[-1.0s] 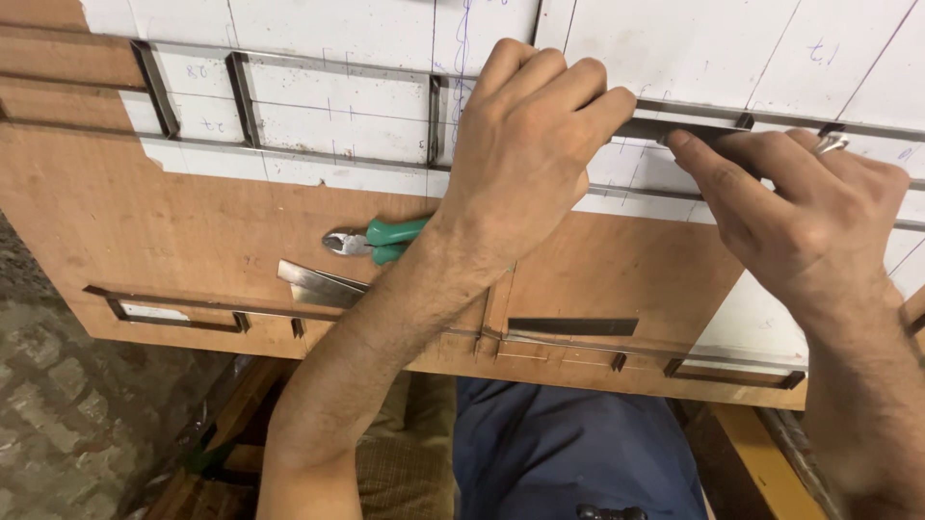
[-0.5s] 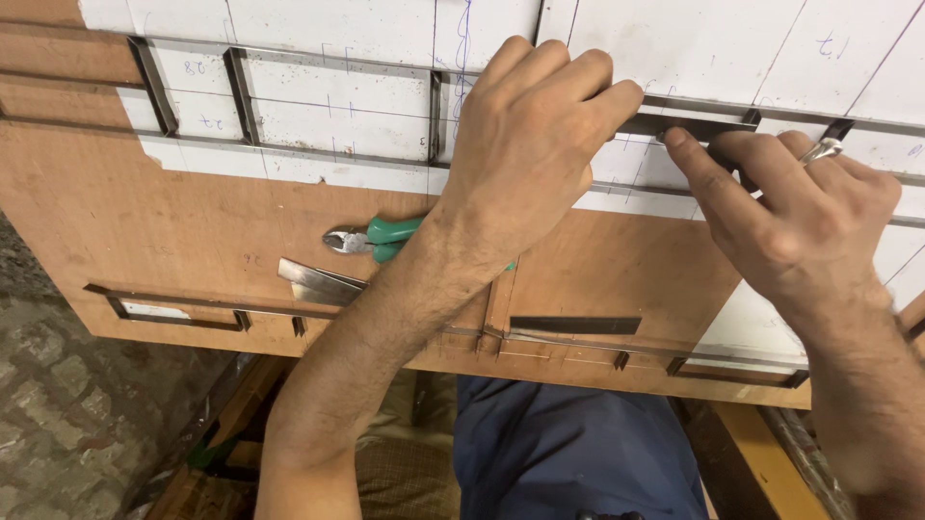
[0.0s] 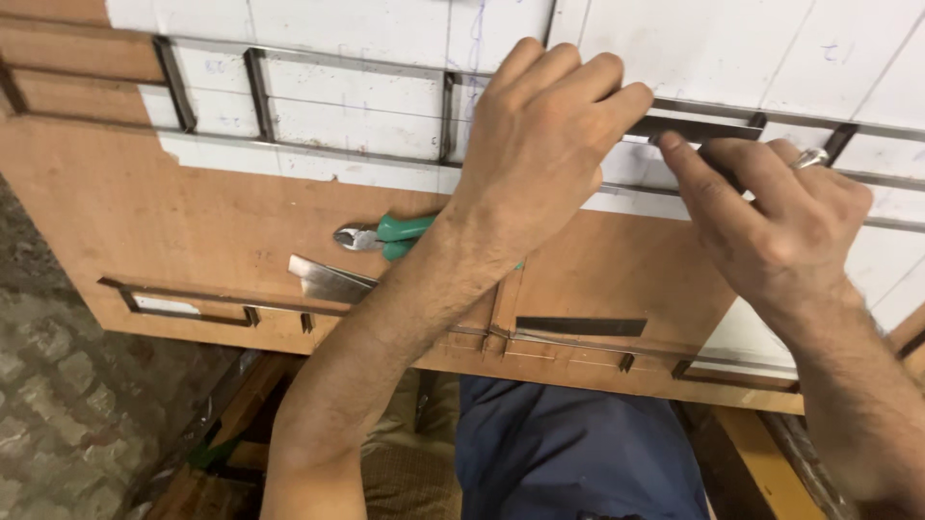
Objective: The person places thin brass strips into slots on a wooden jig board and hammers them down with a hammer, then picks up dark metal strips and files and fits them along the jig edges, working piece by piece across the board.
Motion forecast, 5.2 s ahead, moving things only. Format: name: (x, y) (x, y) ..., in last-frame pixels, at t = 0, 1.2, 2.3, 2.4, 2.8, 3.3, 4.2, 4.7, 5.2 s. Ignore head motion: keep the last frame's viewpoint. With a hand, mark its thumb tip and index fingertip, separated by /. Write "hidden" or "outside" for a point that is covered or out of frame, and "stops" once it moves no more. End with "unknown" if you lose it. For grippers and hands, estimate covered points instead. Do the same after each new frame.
flat dark metal strip with brassy sheen: (684, 129) (661, 118) (527, 392) (501, 381) (466, 323) (486, 308) (469, 315) (469, 321) (519, 388)
thin metal file: hidden hidden (646, 391) (621, 388) (591, 354) (505, 330) (484, 336) (583, 331) (564, 335)
left hand: (605, 104)/(631, 103) (599, 93)/(617, 92) (531, 417)/(516, 383) (512, 397)/(494, 360) (469, 317)/(466, 296) (472, 312)/(468, 296) (477, 323)/(466, 316) (463, 331)/(464, 314) (508, 397)/(512, 363)
right hand: (690, 151)/(674, 142) (716, 145)/(739, 124) (596, 395)/(585, 381) (577, 382)/(573, 361) (583, 363)/(575, 326) (521, 340)/(512, 328) (522, 356)/(497, 340) (602, 336)/(593, 333) (544, 363)/(545, 321)

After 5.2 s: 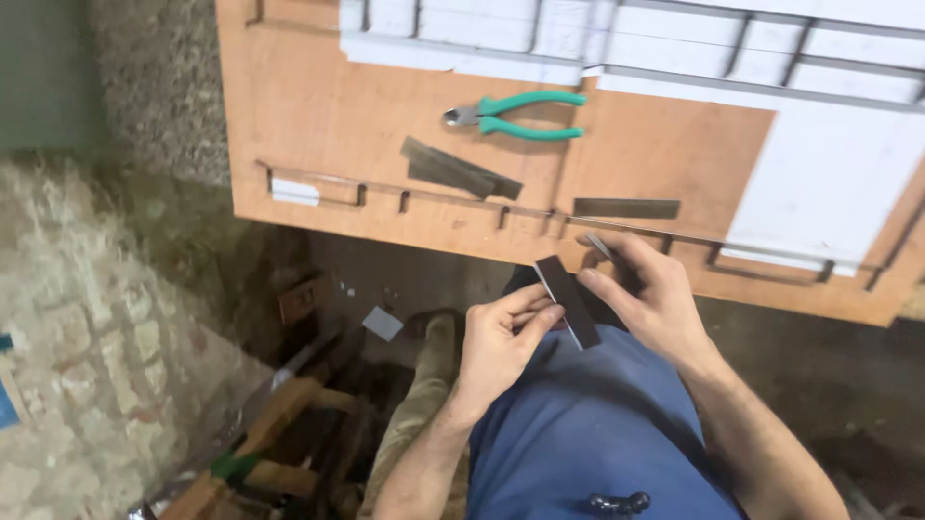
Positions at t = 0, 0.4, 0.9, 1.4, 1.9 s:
flat dark metal strip with brassy sheen: (567, 302) (622, 256) (688, 198) (664, 169) (679, 173)
thin metal file: (607, 253) (699, 237) (764, 204) (710, 243) (750, 238)
left hand: (556, 309)/(560, 282) (621, 289)/(605, 242) (664, 217)/(664, 192) (636, 181)/(649, 158) (649, 188)/(667, 168)
right hand: (589, 279)/(589, 243) (671, 241)/(674, 234) (754, 201)/(740, 189) (721, 212)/(701, 189) (726, 203)/(724, 212)

